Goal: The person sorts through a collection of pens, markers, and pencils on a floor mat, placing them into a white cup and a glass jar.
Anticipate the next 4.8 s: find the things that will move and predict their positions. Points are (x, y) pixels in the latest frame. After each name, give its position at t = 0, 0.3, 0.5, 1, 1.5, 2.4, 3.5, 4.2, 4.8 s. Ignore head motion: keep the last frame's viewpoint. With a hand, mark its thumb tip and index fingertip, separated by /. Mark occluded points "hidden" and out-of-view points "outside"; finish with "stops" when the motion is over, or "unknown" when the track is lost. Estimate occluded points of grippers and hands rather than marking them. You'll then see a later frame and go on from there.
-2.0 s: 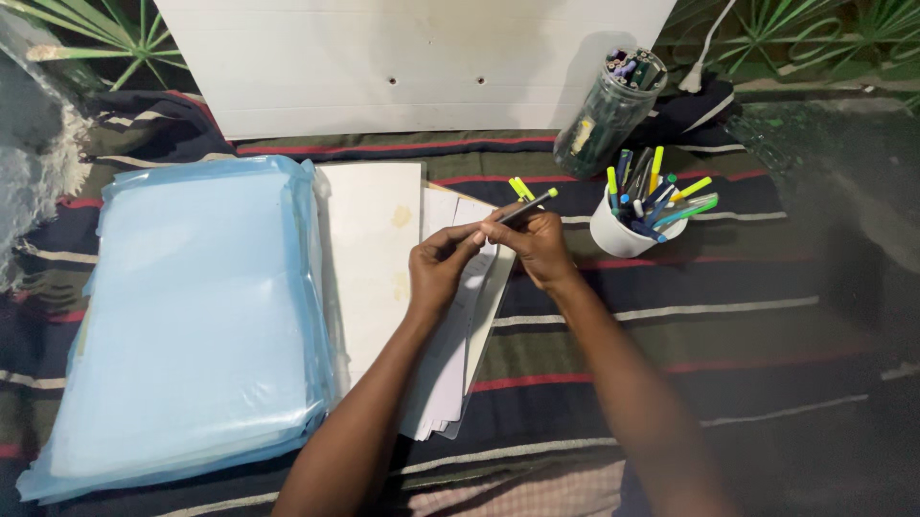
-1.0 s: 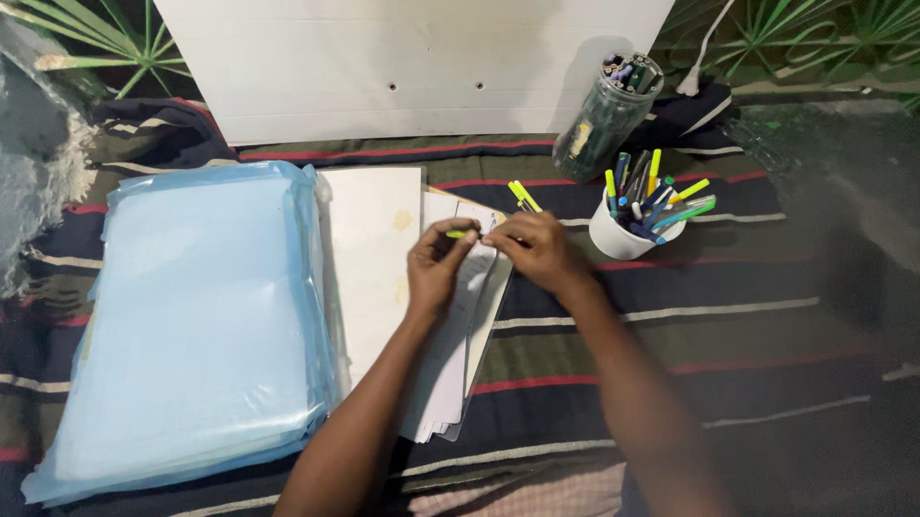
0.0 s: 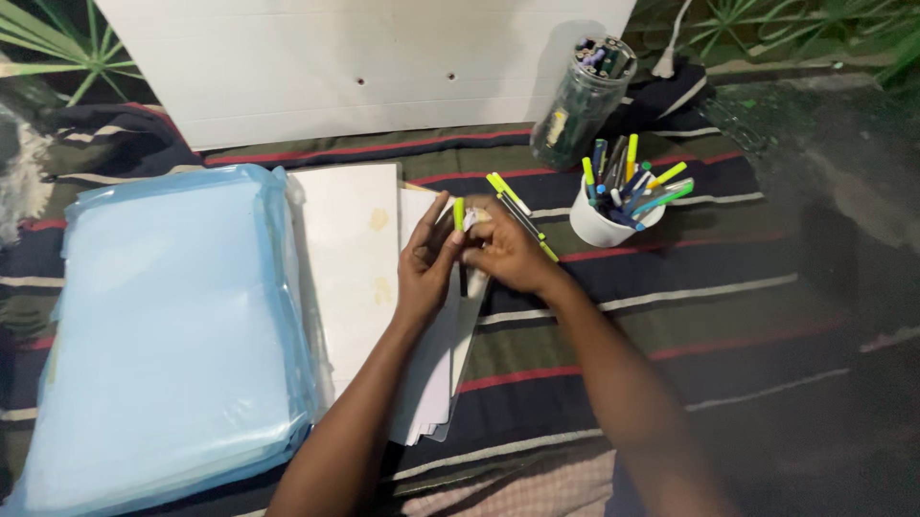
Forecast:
black pen with yellow cap: (461, 251) (592, 178) (709, 164) (642, 191) hidden hidden hidden hidden hidden
black pen with yellow cap: (529, 228) (529, 228) (529, 228) (529, 228) (517, 216) (505, 211) (508, 207) (497, 201) (674, 167)
left hand: (460, 236)/(447, 195) (465, 237)/(446, 194) (466, 237)/(447, 195) (461, 235)/(442, 194) (455, 236)/(439, 196) (453, 230)/(441, 196) (467, 242)/(474, 256) (471, 242)/(487, 267) (473, 245)/(484, 264)
right hand: (467, 257)/(459, 218) (595, 176)/(637, 123) (737, 144)/(761, 120) (712, 146)/(709, 147) (519, 219)/(520, 211) (526, 205)/(533, 186) (523, 182)/(537, 153) (487, 213)/(520, 154) (704, 148)/(733, 123)

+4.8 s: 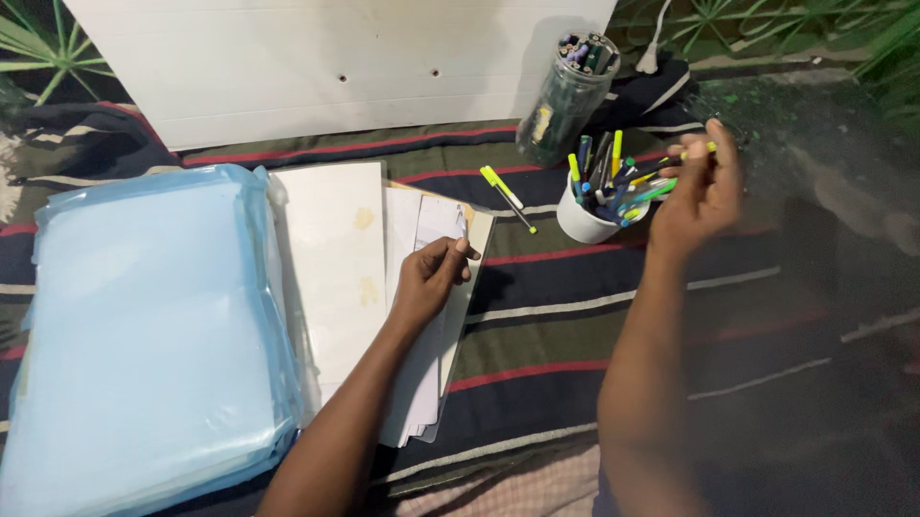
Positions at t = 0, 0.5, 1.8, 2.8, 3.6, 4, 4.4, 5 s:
black pen with yellow cap: (509, 201) (509, 201) (451, 239) (427, 234) (464, 223) (483, 209) (660, 148) (619, 169)
left hand: (462, 243)/(474, 263) (461, 240)/(471, 260) (428, 226)/(418, 199) (402, 218)/(390, 205) (453, 239)/(462, 223) (461, 245)/(463, 228) (464, 249)/(465, 243) (465, 248)/(466, 241)
right hand: (690, 144)/(718, 119) (678, 152)/(682, 142) (482, 262)/(479, 252) (459, 240)/(465, 243) (482, 202)/(477, 196) (494, 201)/(512, 157) (671, 153)/(727, 124) (628, 157)/(649, 122)

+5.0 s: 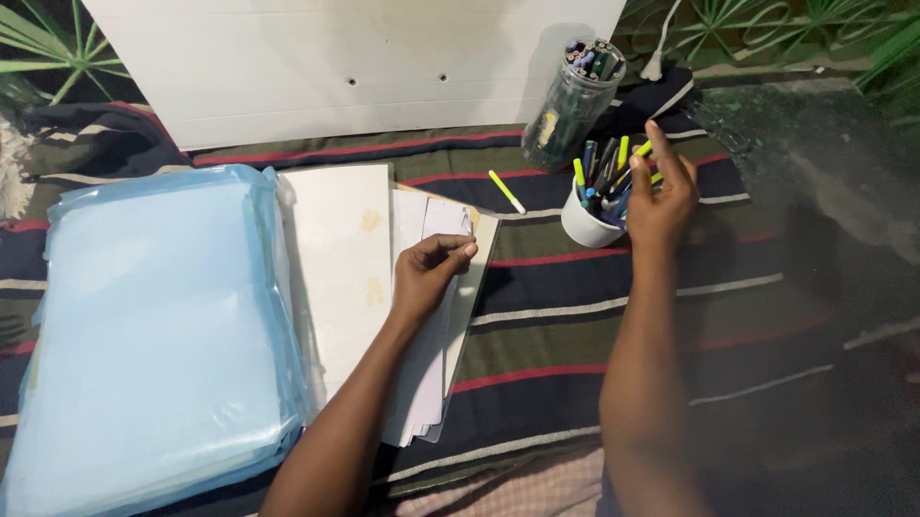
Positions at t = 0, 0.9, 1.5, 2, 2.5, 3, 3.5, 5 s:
short white marker with yellow cap: (507, 191) (507, 191) (489, 220) (498, 220) (653, 180) hidden hidden hidden
white cup of pens: (595, 217) (595, 217) (595, 217) (595, 217) (595, 217) (606, 221) (640, 184) (680, 186)
left hand: (471, 250)/(471, 244) (430, 229)/(444, 210) (454, 242)/(459, 228) (466, 246)/(472, 234) (465, 245)/(468, 233) (461, 241)/(469, 231) (580, 359)/(580, 355) outside/(682, 514)
right hand: (632, 161)/(653, 127) (506, 217)/(506, 199) (485, 224)/(488, 215) (493, 219)/(499, 212) (657, 161)/(672, 149) (653, 209)/(656, 207) (671, 189)/(677, 181) outside/(684, 507)

